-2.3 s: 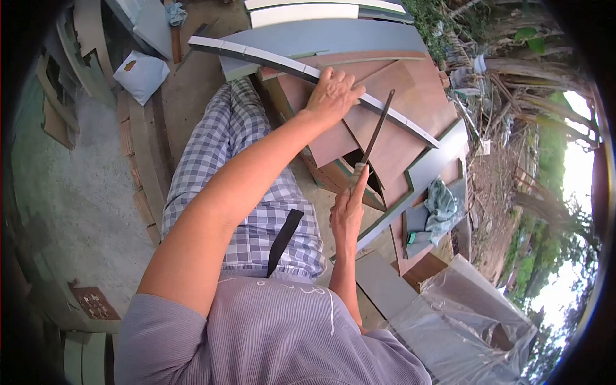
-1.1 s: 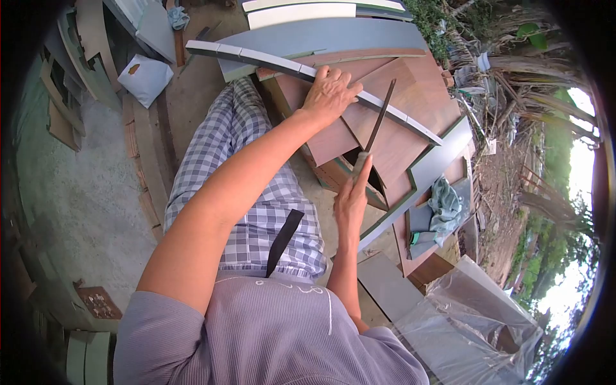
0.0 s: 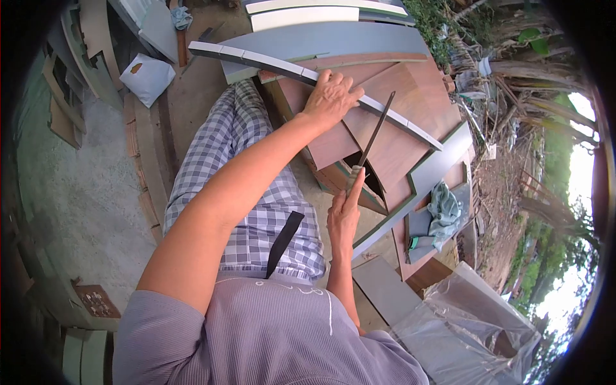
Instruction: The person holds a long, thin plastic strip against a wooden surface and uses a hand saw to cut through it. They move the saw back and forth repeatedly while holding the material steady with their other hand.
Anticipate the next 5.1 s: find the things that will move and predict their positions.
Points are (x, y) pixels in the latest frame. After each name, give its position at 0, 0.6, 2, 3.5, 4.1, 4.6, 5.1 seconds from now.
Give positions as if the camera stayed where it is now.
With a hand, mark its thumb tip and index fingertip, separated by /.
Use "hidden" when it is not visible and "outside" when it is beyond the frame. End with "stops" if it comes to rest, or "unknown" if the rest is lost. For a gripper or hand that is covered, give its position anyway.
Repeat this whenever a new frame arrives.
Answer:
hand saw blade with wrapped handle: (370, 146) (369, 147) (390, 99) (375, 130) (376, 129) (379, 120) (384, 108)
right hand: (346, 190)/(368, 168) (346, 191)/(367, 169) (369, 141)/(390, 121) (350, 173)/(373, 150) (356, 172)/(377, 149) (361, 167)/(380, 141) (365, 153)/(385, 129)

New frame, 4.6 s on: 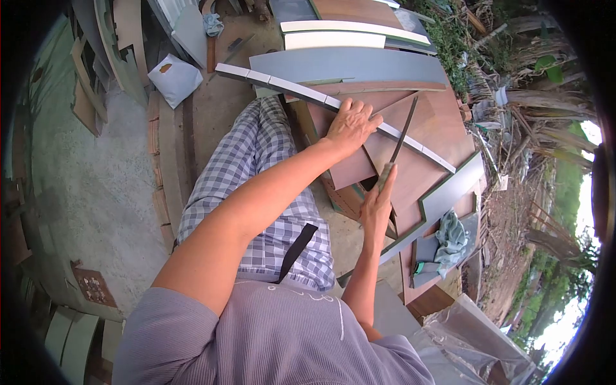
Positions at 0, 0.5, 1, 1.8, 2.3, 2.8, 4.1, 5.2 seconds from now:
long thin white strip with cut marks: (336, 104) (336, 103) (336, 102) (364, 113) (374, 128) (374, 129) (370, 121) (368, 133)
hand saw blade with wrapped handle: (398, 147) (403, 136) (404, 132) (415, 172) (404, 166) (396, 161) (393, 151) (399, 142)
left hand: (372, 128)/(374, 119) (372, 124)/(375, 118) (372, 124)/(373, 117) (349, 115)/(352, 106) (358, 130)/(361, 122) (357, 130)/(362, 122) (362, 126)/(359, 118) (360, 137)/(358, 127)
right hand: (377, 190)/(396, 167) (382, 177)/(402, 156) (382, 171)/(402, 152) (402, 210)/(414, 193) (386, 207)/(406, 187) (379, 202)/(400, 183) (376, 192)/(395, 170) (382, 183)/(401, 161)

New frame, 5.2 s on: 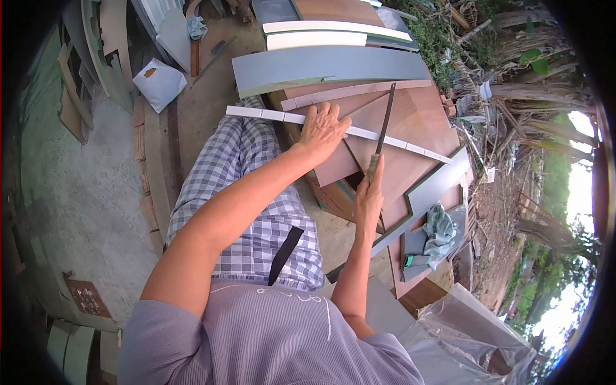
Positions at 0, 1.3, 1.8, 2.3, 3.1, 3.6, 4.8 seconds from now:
long thin white strip with cut marks: (351, 130) (330, 125) stops
hand saw blade with wrapped handle: (382, 138) (369, 173) (377, 147) (382, 124) (373, 155) (380, 122) (378, 135)
left hand: (344, 134)/(341, 124) (360, 134)/(361, 129) (361, 136)/(361, 129) (356, 133)/(360, 128) (358, 135)/(360, 128) (355, 131)/(358, 126) (355, 132)/(358, 127)
right hand: (367, 178)/(385, 156) (353, 212)/(372, 190) (361, 189)/(381, 167) (368, 164)/(385, 142) (357, 197)/(376, 176) (365, 162)/(384, 140) (365, 174)/(382, 152)

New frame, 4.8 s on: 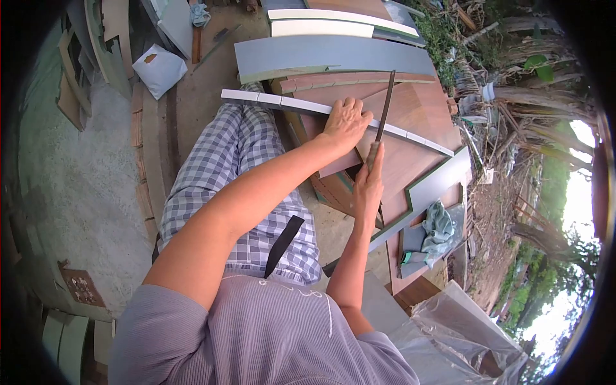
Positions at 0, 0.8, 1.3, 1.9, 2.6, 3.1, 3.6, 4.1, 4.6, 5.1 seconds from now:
long thin white strip with cut marks: (331, 110) (329, 111) (331, 109) (350, 120) (369, 126) stops
hand saw blade with wrapped handle: (381, 127) (385, 114) (384, 117) (389, 119) (361, 159) (361, 131) (358, 156) (357, 155) (361, 123) (362, 116)
left hand: (358, 122)/(361, 118) (360, 123)/(360, 116) (359, 124)/(361, 114) (331, 123)/(328, 114) (346, 127)/(342, 120) stops
right hand: (367, 166)/(385, 144) (370, 155)/(387, 133) (369, 157)/(386, 134) (372, 169)/(392, 144) (350, 205)/(368, 181) (356, 176)/(370, 150) (345, 201)/(363, 177) (345, 201)/(362, 176) (350, 168)/(366, 144) (354, 162)/(370, 135)

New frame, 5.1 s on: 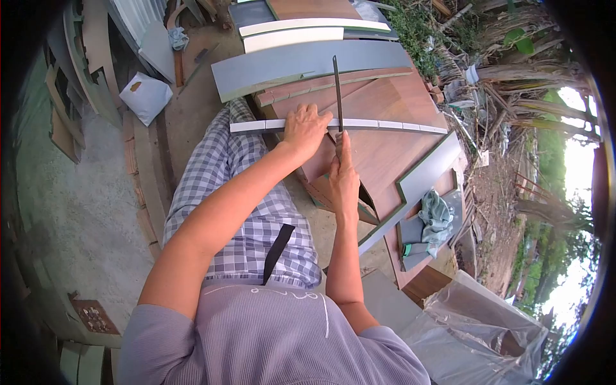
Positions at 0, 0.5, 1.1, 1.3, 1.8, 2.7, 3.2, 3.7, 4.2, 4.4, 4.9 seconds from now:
hand saw blade with wrapped handle: (340, 116) (341, 138) (342, 152) (339, 110) (340, 135) (345, 123) (361, 170) (323, 163) (318, 162) (316, 145) (314, 140)
left hand: (322, 129)/(323, 120) (322, 129)/(324, 120) (323, 128)/(324, 118) (321, 128)/(322, 117) (322, 128)/(323, 118) (290, 134)/(281, 124) (300, 132)/(292, 121) (298, 135)/(292, 122) (293, 134)/(289, 123) stops
right hand: (337, 163)/(349, 134) (338, 183)/(350, 155) (338, 201)/(350, 175) (339, 157)/(348, 128) (337, 180)/(348, 153) (342, 168)/(353, 140) (346, 213)/(363, 191) (318, 211)/(333, 184) (316, 212)/(329, 184) (317, 193)/(328, 165) (314, 187)/(324, 160)

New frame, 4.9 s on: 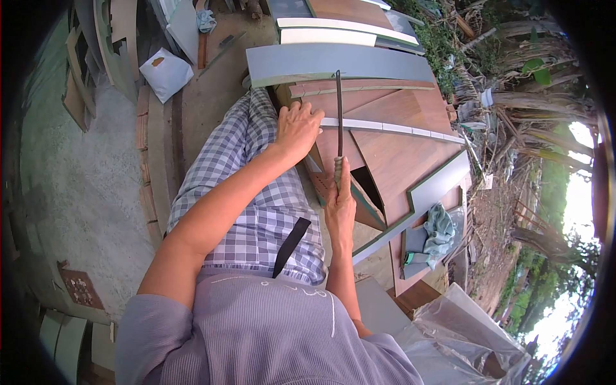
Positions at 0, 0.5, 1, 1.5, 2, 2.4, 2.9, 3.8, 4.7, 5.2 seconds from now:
hand saw blade with wrapped handle: (340, 139) (339, 138) (340, 112) (340, 116) (339, 168) (341, 122) (342, 121) (336, 175) (330, 186) (331, 170)
left hand: (318, 131)/(317, 119) (317, 129)/(316, 118) (318, 130)/(317, 118) (317, 130)/(315, 118) (309, 126)/(301, 118) (310, 134)/(302, 126) (311, 134)/(302, 125) (318, 142)/(310, 133) (313, 136)/(307, 128) (313, 135)/(305, 129)
right hand: (333, 185)/(347, 160) (332, 182)/(345, 158) (337, 158)/(348, 131) (337, 165)/(348, 137) (331, 215)/(342, 190) (337, 171)/(346, 143) (338, 168)/(350, 142) (328, 223)/(342, 196) (326, 230)/(337, 204) (328, 217)/(339, 190)

